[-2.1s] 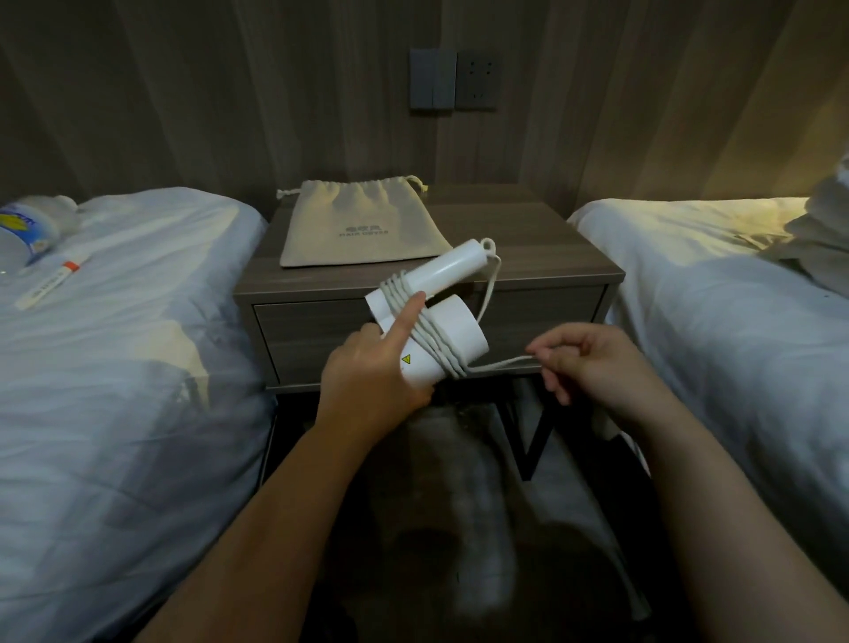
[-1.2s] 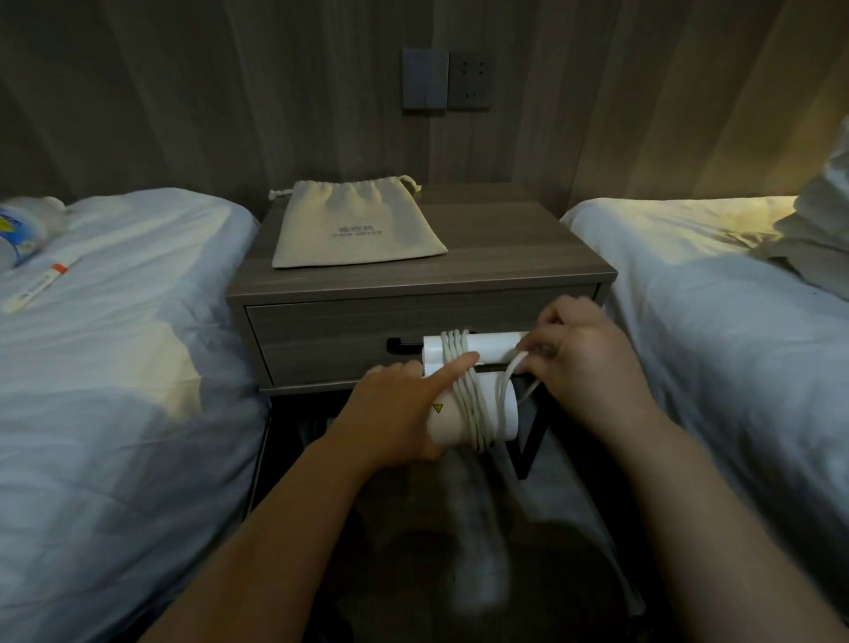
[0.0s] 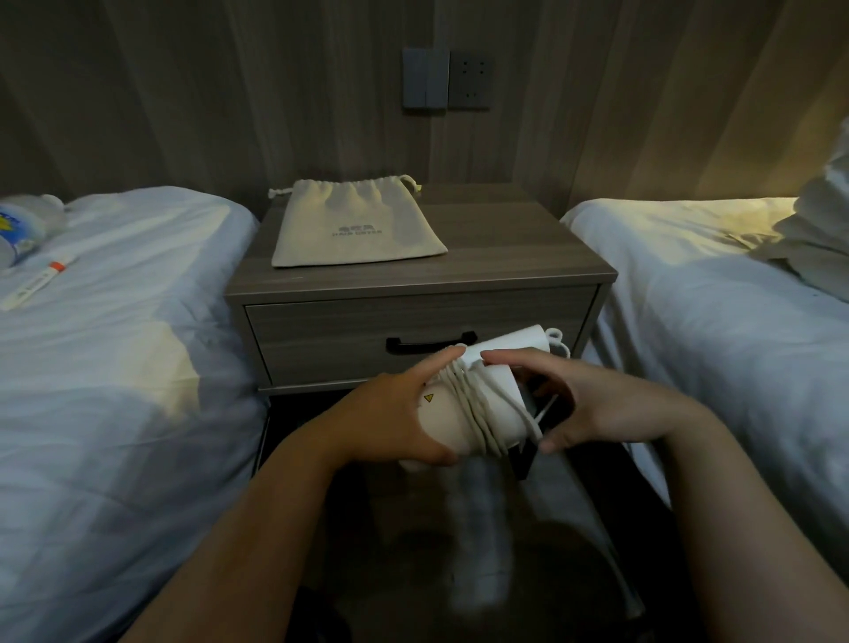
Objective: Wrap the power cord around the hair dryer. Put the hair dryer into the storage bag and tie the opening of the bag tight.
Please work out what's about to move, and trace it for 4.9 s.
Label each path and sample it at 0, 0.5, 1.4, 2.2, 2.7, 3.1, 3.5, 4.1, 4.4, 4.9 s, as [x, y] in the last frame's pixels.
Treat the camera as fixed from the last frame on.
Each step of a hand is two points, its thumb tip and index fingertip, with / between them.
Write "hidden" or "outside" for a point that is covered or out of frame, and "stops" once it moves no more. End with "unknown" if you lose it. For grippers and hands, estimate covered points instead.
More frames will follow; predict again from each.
white hair dryer with cord: [483, 391] [479, 388] [481, 417] [463, 333] [439, 192] [483, 189] [487, 190] [510, 162] [512, 173] [499, 156]
beige drawstring storage bag: [356, 223] [356, 223] [356, 223] [356, 223] [356, 223] [356, 223] [354, 229] [410, 238] [383, 237] [386, 224]
left hand: [459, 458]/[467, 337] [458, 454]/[460, 334] [456, 461]/[488, 363] [467, 349]/[410, 299] [436, 180]/[398, 151] [403, 219]/[402, 211] [436, 223]/[408, 220] [348, 232]/[351, 237] [423, 245]/[416, 244] [417, 209]/[402, 226]
right hand: [536, 453]/[482, 360] [498, 443]/[470, 357] [489, 445]/[491, 346] [493, 342]/[501, 341] [464, 199]/[470, 224] [492, 187]/[490, 224] [496, 185]/[492, 224] [528, 166]/[516, 195] [527, 169]/[519, 200] [522, 156]/[507, 194]

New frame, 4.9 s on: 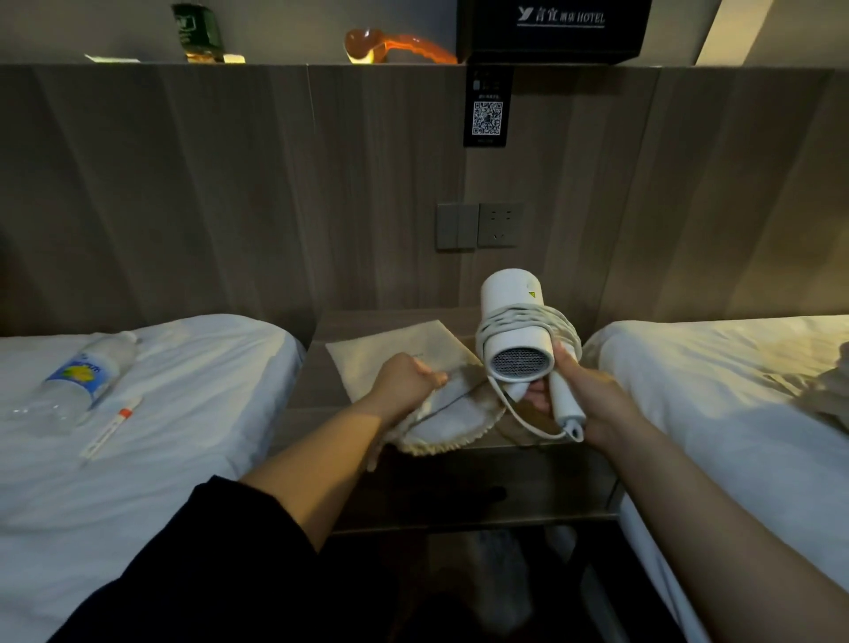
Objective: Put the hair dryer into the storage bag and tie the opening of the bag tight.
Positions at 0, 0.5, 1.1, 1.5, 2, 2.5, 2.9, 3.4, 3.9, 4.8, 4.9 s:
white hair dryer with cord: [525, 335] [493, 369] [480, 390] [496, 375] [502, 374] [498, 373] [500, 374] [503, 373] hidden hidden hidden
beige drawstring storage bag: [418, 382] [401, 377] [426, 365] [454, 351] [454, 350] [461, 347] [465, 346] [478, 359] [482, 365] [474, 308] [471, 301]
left hand: [447, 376]/[433, 396] [445, 324]/[443, 334] [497, 315]/[484, 326] [473, 337]/[472, 334] [450, 392]/[443, 392] [452, 395]/[444, 393] [444, 391]/[422, 393] [463, 414]/[440, 431] [441, 405]/[427, 399] [404, 223]/[397, 253] [394, 199]/[391, 226]
right hand: [547, 343]/[534, 367] [516, 370]/[517, 393] [480, 383]/[508, 372] [506, 361]/[521, 387] [509, 363]/[519, 384] [511, 361]/[497, 367] [511, 362]/[482, 360] [512, 354]/[481, 368] [527, 385]/[523, 391] [556, 232]/[559, 243] [557, 211]/[561, 224]

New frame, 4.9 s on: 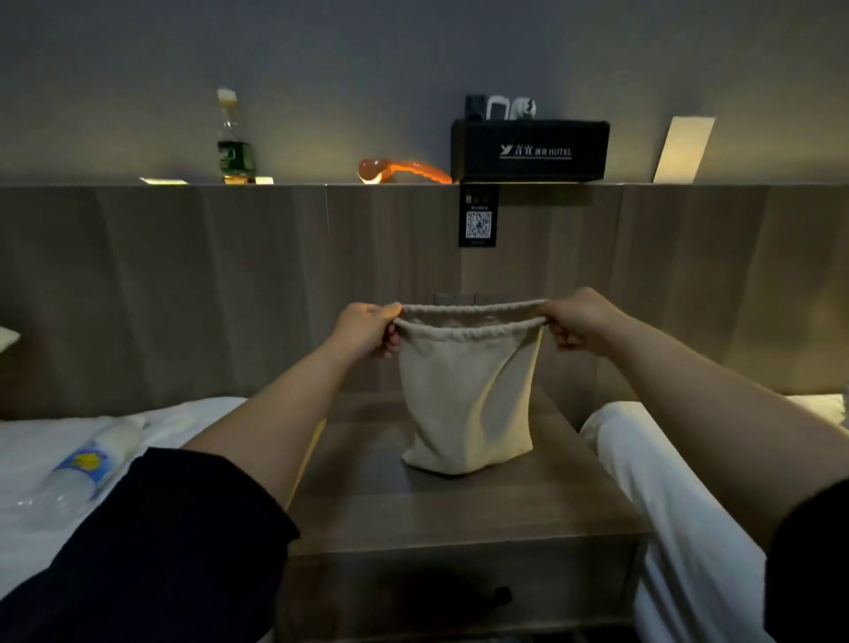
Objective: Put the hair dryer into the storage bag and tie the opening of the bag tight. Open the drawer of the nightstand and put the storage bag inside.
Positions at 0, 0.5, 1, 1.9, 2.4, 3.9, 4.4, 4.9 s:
beige drawstring storage bag: [468, 392] [461, 395] [453, 415] [453, 422] [457, 413] [470, 464] [462, 466] [514, 530]
left hand: [399, 303]/[396, 327] [373, 296]/[380, 316] [370, 301]/[382, 309] [411, 344]/[401, 360] [392, 334]/[396, 353] [455, 406]/[461, 404] [427, 426]/[441, 424] [460, 474]/[483, 485]
right hand: [542, 312]/[546, 325] [544, 284]/[545, 306] [481, 300]/[494, 276] [471, 335]/[466, 334] [520, 313]/[525, 334] [479, 440]/[473, 394] [463, 441]/[468, 407] [533, 463]/[530, 475]

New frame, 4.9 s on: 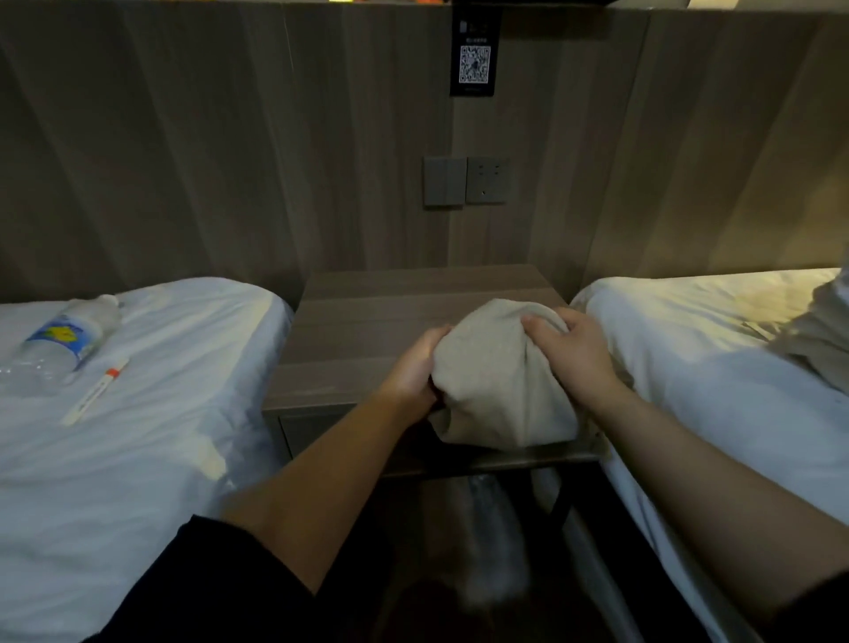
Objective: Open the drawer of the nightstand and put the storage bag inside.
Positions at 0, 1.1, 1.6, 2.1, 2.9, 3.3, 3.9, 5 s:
beige drawstring storage bag: [504, 377] [575, 450] [569, 422] [542, 386] [485, 459] [496, 477] [486, 434] [523, 350]
wooden nightstand drawer: [446, 437] [454, 459] [454, 487] [486, 615] stops
left hand: [452, 329]/[474, 338] [438, 485]/[446, 453] [430, 418]/[427, 421] [458, 346]/[455, 333] [446, 403]/[444, 395] [462, 396]/[462, 393] [438, 372]/[428, 343] [430, 427]/[454, 424]
right hand: [527, 314]/[523, 326] [609, 374]/[607, 376] [604, 353]/[594, 368] [588, 303]/[573, 311] [494, 413]/[509, 360] [496, 446]/[452, 343] [502, 364]/[504, 352] [572, 290]/[557, 295]

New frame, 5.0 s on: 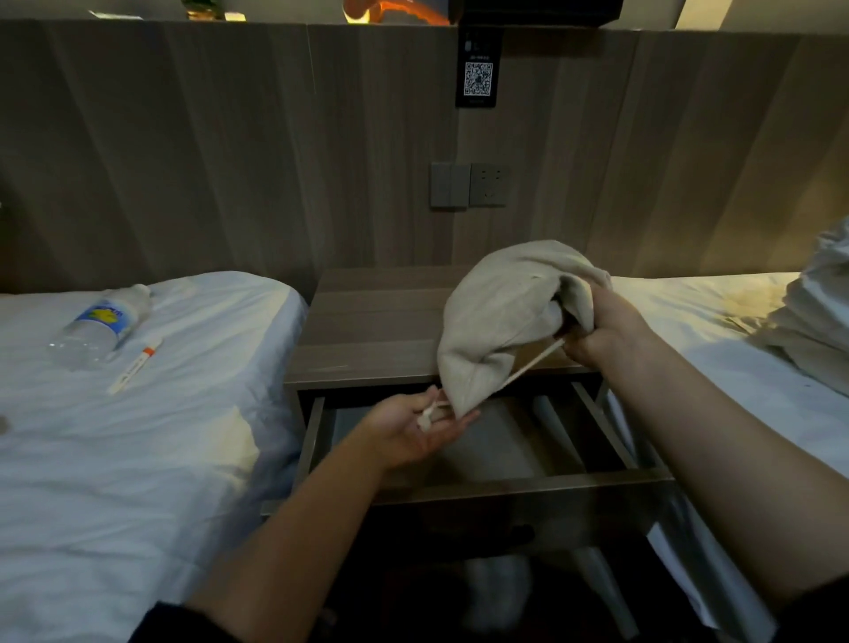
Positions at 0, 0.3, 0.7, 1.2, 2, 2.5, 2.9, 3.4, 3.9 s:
beige drawstring storage bag: [512, 316] [490, 400] [479, 419] [471, 448] [466, 434] [466, 427] [466, 427] hidden hidden
wooden nightstand drawer: [478, 525] [478, 525] [478, 525] [478, 525] [478, 525] [480, 535] [467, 460] [455, 414] [453, 414]
left hand: [434, 395]/[455, 393] [426, 417]/[439, 426] [453, 404]/[458, 426] [450, 425]/[452, 455] [441, 434]/[418, 411] [464, 515]/[463, 495] [455, 435]/[444, 425] [446, 396]/[436, 341] [445, 386]/[436, 338]
right hand: [559, 276]/[548, 282] [541, 365]/[526, 361] [516, 394]/[510, 392] [515, 438]/[513, 450] [511, 420]/[521, 403] [517, 513]/[510, 492] [495, 434]/[498, 429] [478, 402]/[478, 341] [480, 402]/[483, 351]

